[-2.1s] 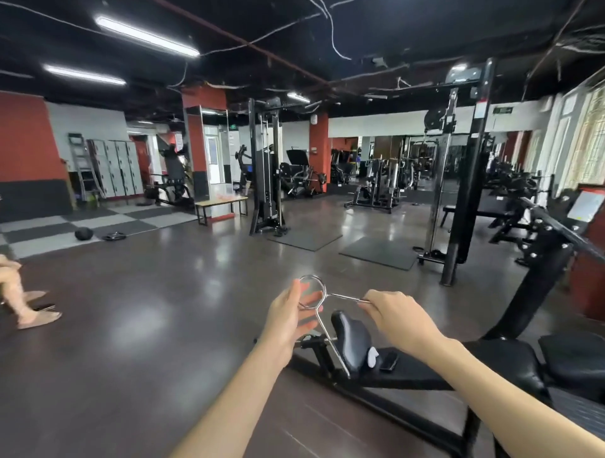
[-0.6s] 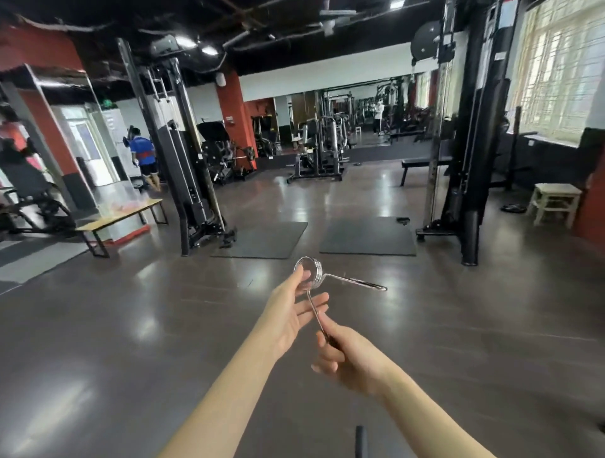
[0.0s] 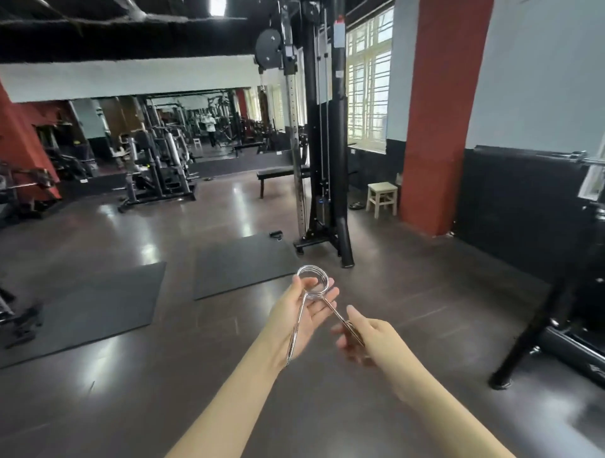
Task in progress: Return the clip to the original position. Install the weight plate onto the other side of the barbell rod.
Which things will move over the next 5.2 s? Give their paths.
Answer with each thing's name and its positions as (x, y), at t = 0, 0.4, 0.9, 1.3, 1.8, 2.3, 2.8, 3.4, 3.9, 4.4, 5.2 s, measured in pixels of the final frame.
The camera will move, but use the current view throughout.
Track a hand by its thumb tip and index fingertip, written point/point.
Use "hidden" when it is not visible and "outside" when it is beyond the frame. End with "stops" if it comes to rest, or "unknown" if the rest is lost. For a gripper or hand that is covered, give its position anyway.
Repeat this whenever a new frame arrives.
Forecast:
metal spring barbell clip: (312, 295) (366, 215) (423, 177) (517, 150) outside outside stops
left hand: (297, 279)/(319, 286) (354, 204)/(370, 208) (418, 162)/(427, 169) (489, 161)/(489, 166) (584, 108)/(578, 121) outside outside outside outside (566, 125)/(558, 131) (592, 141)/(587, 144)
right hand: (346, 308)/(331, 335) (373, 218)/(372, 225) (427, 183)/(418, 188) (513, 154)/(503, 157) (601, 109)/(598, 115) outside outside outside outside (587, 123)/(580, 126) outside/(598, 141)

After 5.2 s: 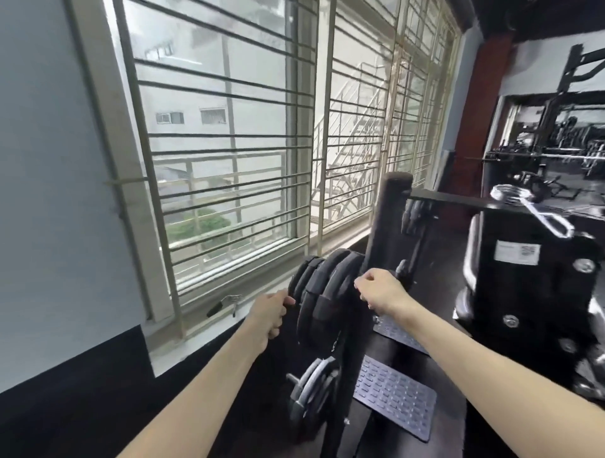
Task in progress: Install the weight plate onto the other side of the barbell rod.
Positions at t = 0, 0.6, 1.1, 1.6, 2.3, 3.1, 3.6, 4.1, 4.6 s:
black 2.5 kg weight plate: (299, 280) (288, 268) (293, 283) (278, 248) (448, 390) hidden outside outside outside
left hand: (283, 292)/(293, 305) (285, 280)/(293, 291) (300, 277)/(295, 299) (265, 241)/(266, 259) (386, 299)/(413, 333) unknown
right hand: (360, 279)/(360, 291) (306, 247)/(309, 258) (305, 264)/(317, 264) (293, 233)/(300, 229) (586, 380)/(569, 401) unknown

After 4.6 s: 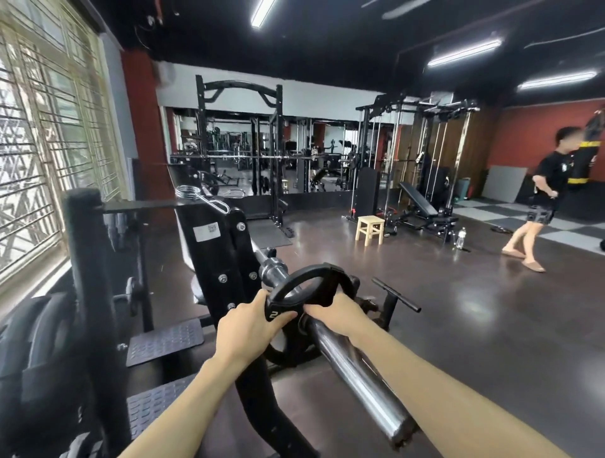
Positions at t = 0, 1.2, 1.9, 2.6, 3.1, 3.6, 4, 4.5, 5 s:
black 2.5 kg weight plate: (308, 315) (278, 278) stops
black 2.5 kg weight plate: outside outside outside outside outside (91, 313) (334, 357) (401, 413) (392, 409)
left hand: (295, 310)/(272, 305) (171, 307)/(173, 316) outside outside outside (1, 285)/(44, 293) (253, 324)/(276, 347) (372, 392)/(350, 396) (390, 428)/(356, 415)
right hand: (304, 303)/(320, 300) (243, 281)/(245, 279) outside outside outside (77, 281)/(102, 270) (398, 317)/(389, 325) (476, 389)/(464, 401) (479, 403)/(436, 390)

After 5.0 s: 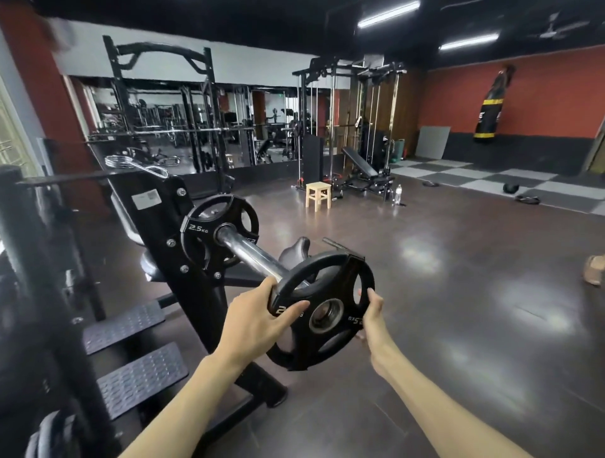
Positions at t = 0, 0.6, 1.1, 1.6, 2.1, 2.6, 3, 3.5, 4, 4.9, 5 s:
black 2.5 kg weight plate: (322, 312) (282, 283) (246, 255) (230, 239) stops
black 2.5 kg weight plate: outside outside outside outside outside outside outside outside outside outside (24, 283)
left hand: (305, 303)/(284, 302) (274, 264)/(249, 266) (227, 248)/(196, 231) (210, 226)/(194, 221) (189, 233)/(172, 228) outside/(1, 328) outside outside outside outside outside
right hand: (373, 287)/(352, 291) (276, 256)/(289, 272) (235, 234)/(263, 227) (218, 219)/(244, 217) (228, 219)/(243, 220) (107, 267)/(104, 273) outside outside outside outside (49, 227)/(48, 249)

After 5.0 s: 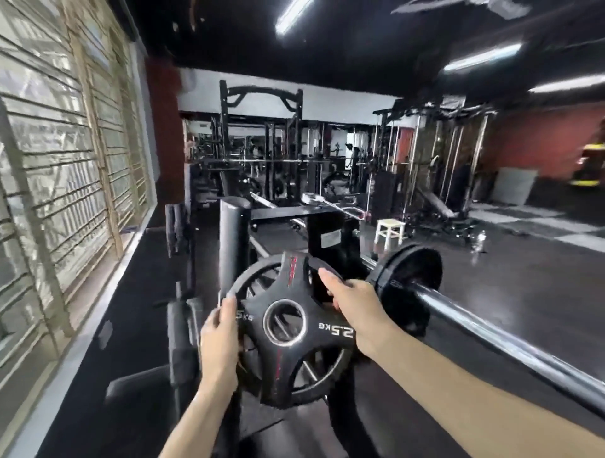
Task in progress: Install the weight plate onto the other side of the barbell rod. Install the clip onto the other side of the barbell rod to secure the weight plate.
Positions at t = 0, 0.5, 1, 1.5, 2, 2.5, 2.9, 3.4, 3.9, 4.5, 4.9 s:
metal spring barbell clip: (325, 202) (325, 202) (325, 202) (325, 202) (325, 202) (325, 202) (325, 202) (325, 202) (325, 202) (333, 206) (415, 223)
black 2.5 kg weight plate: (286, 326) (580, 374) outside outside (598, 398) (530, 357) (449, 311) (424, 295) stops
left hand: (231, 294)/(244, 311) (502, 318)/(502, 350) (581, 351)/(567, 383) outside outside (551, 338)/(504, 336) (451, 291)/(398, 265) (422, 278)/(377, 253) (342, 210)/(333, 206) (332, 206)/(325, 210) (419, 234)/(411, 233)
right hand: (318, 270)/(319, 294) outside outside outside outside (537, 330)/(527, 332) (453, 282)/(455, 293) (418, 269)/(427, 274) (443, 253)/(452, 270) (424, 239)/(424, 241) (422, 265)/(448, 202)

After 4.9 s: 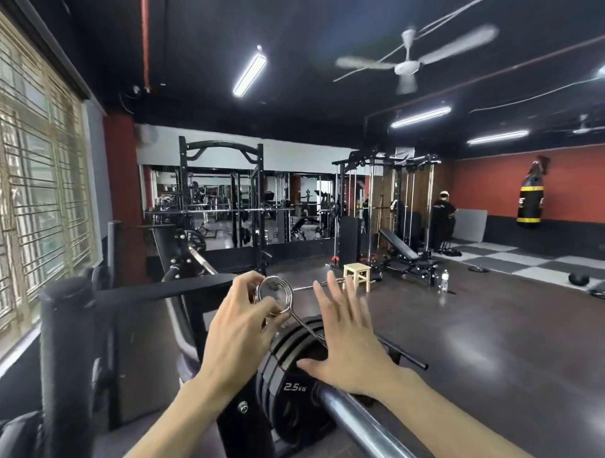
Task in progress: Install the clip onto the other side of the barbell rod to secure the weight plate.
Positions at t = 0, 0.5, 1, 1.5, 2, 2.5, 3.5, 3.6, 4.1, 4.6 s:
metal spring barbell clip: (287, 303) (472, 374) outside outside outside outside outside outside outside outside
left hand: (286, 320)/(275, 319) (482, 403)/(460, 403) outside outside outside outside outside outside outside outside
right hand: (293, 360)/(317, 277) (520, 449)/(498, 340) outside outside outside outside outside outside outside outside

